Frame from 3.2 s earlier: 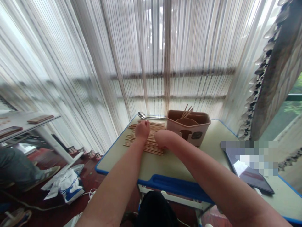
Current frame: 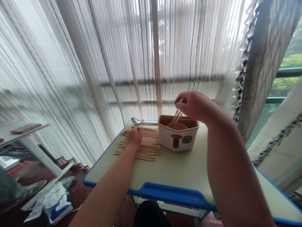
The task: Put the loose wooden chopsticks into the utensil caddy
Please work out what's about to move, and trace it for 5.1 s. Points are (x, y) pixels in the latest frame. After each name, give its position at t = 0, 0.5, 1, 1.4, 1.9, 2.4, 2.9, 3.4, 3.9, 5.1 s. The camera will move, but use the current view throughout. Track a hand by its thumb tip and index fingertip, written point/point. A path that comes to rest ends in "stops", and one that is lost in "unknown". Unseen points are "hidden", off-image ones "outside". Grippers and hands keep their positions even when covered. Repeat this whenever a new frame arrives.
wooden chopstick: hidden hidden hidden (148, 135) (163, 122) (178, 110) (176, 118) hidden hidden hidden
left hand: (140, 127)/(140, 130) (139, 127)/(139, 130) (139, 127)/(139, 131) (134, 125)/(131, 125) (136, 126)/(135, 127) (138, 126)/(136, 126) (139, 127)/(137, 128) (139, 126)/(139, 128) (140, 127)/(141, 130) (142, 127)/(142, 128)
right hand: (178, 105)/(176, 107) (154, 146)/(151, 144) unknown

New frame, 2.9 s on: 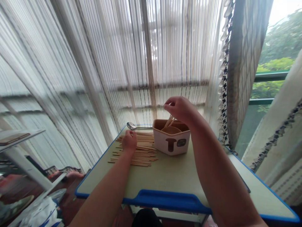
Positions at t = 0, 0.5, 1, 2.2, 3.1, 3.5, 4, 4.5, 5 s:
wooden chopstick: hidden hidden hidden hidden (145, 148) (151, 141) (177, 110) (166, 123) hidden
left hand: (134, 132)/(133, 133) (135, 131)/(134, 133) (136, 132)/(137, 134) (137, 132)/(137, 133) (137, 132)/(138, 134) (137, 133)/(138, 135) (140, 133)/(141, 137) stops
right hand: (165, 106)/(165, 108) (146, 130)/(145, 132) (142, 151)/(144, 143) (145, 151)/(146, 150) (152, 146)/(151, 147) (160, 136)/(160, 135) (203, 98)/(194, 96) (170, 117)/(171, 114) (153, 152)/(155, 152)

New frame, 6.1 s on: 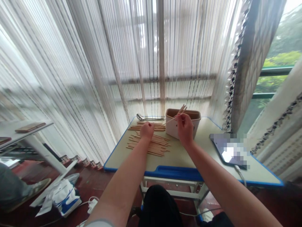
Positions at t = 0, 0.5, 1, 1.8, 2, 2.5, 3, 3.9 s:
wooden chopstick: (170, 120) (182, 92) (181, 110) hidden hidden hidden hidden hidden
wooden chopstick: hidden hidden hidden hidden hidden (152, 130) (163, 120) (193, 92)
left hand: (154, 124)/(152, 127) (156, 124)/(154, 128) (154, 124)/(152, 128) (145, 122)/(142, 122) (146, 123)/(143, 123) (146, 123)/(143, 123) (143, 122)/(139, 120) (148, 121)/(146, 120)
right hand: (178, 116)/(177, 116) (191, 80)/(191, 76) (183, 96)/(185, 98) (165, 139)/(164, 140) (166, 140)/(165, 142) (161, 138)/(160, 136) unknown

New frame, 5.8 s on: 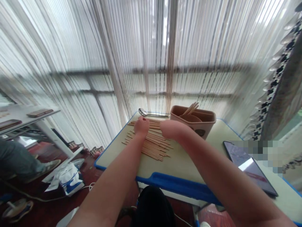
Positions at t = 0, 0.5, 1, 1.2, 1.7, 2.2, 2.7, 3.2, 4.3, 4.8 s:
wooden chopstick: hidden hidden hidden (169, 93) (199, 73) (202, 97) (202, 94) (202, 93) hidden hidden
left hand: (146, 119)/(146, 120) (147, 117)/(146, 122) (145, 116)/(146, 120) (148, 119)/(147, 121) (148, 119)/(147, 122) (148, 119)/(147, 123) (153, 124)/(151, 127) (151, 128)/(148, 128) (152, 136)/(154, 136) (156, 138)/(157, 138)
right hand: (163, 131)/(162, 132) (166, 140)/(164, 140) unknown

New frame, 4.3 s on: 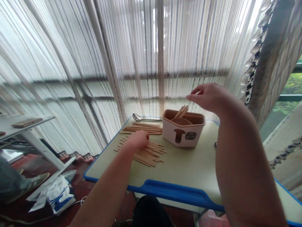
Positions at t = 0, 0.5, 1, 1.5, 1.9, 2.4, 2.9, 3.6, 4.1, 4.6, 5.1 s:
wooden chopstick: hidden (152, 143) (149, 123) (151, 102) (152, 97) (169, 95) (175, 109) hidden hidden hidden hidden
wooden chopstick: hidden hidden hidden hidden hidden hidden hidden hidden (156, 144) (157, 143) (156, 117)
left hand: (146, 141)/(148, 141) (150, 143)/(151, 143) (154, 124)/(155, 122) (146, 96)/(144, 95) (142, 91)/(142, 92) (165, 82)/(163, 84) (178, 106)/(177, 106) (162, 119)/(160, 116) (151, 143)/(155, 143) (151, 144)/(156, 143) (160, 120)/(159, 117)
right hand: (187, 97)/(191, 98) (182, 99)/(187, 102) (186, 99)/(190, 101) (198, 92)/(200, 96) (205, 89)/(207, 94) (220, 83)/(219, 89) (211, 89)/(212, 93) (199, 96)/(202, 98) (193, 99)/(196, 100) (193, 99)/(197, 101) (193, 102)/(196, 104)

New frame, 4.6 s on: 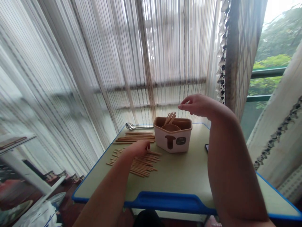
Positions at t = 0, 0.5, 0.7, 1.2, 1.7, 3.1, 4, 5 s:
wooden chopstick: (150, 151) (146, 126) (142, 121) (152, 114) (163, 129) (172, 113) (169, 120) hidden
left hand: (145, 153)/(149, 151) (149, 129)/(149, 126) (145, 122)/(144, 119) (154, 114)/(152, 111) (159, 128)/(158, 124) (148, 136)/(148, 137) (149, 143)/(149, 145) (147, 149)/(149, 150)
right hand: (177, 107)/(182, 108) (178, 110)/(182, 110) (176, 112)/(180, 113) (178, 111)/(181, 112) (178, 113)/(180, 111) (174, 95)/(176, 102) (170, 113)/(171, 113) (162, 115)/(162, 113)

